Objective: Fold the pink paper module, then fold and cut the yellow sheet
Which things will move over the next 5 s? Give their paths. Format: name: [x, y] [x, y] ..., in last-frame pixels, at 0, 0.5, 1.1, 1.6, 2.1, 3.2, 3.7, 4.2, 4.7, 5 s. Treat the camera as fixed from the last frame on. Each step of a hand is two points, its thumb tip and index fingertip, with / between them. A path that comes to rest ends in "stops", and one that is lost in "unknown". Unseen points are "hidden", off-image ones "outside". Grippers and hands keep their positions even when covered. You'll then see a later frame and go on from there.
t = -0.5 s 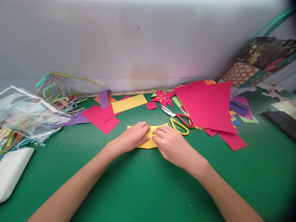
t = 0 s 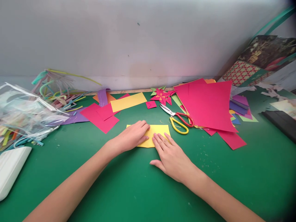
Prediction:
left hand: [148, 136]/[147, 133] [149, 136]/[147, 133] [148, 137]/[147, 133] [148, 136]/[147, 133] [148, 136]/[148, 133] [150, 139]/[147, 134] [148, 139]/[147, 133] [154, 152]/[153, 146] [158, 169]/[161, 146] [160, 175]/[161, 149]
right hand: [150, 161]/[152, 138] [161, 169]/[161, 149] [170, 146]/[166, 146] [149, 155]/[149, 132] [162, 166]/[159, 141] [163, 141]/[155, 142] [161, 138]/[147, 130] [160, 138]/[147, 133] stops

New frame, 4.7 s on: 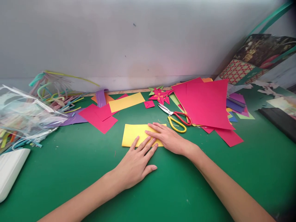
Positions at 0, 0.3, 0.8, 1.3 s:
left hand: [157, 167]/[160, 145] [158, 173]/[160, 147] [156, 169]/[162, 151] [148, 172]/[155, 148]

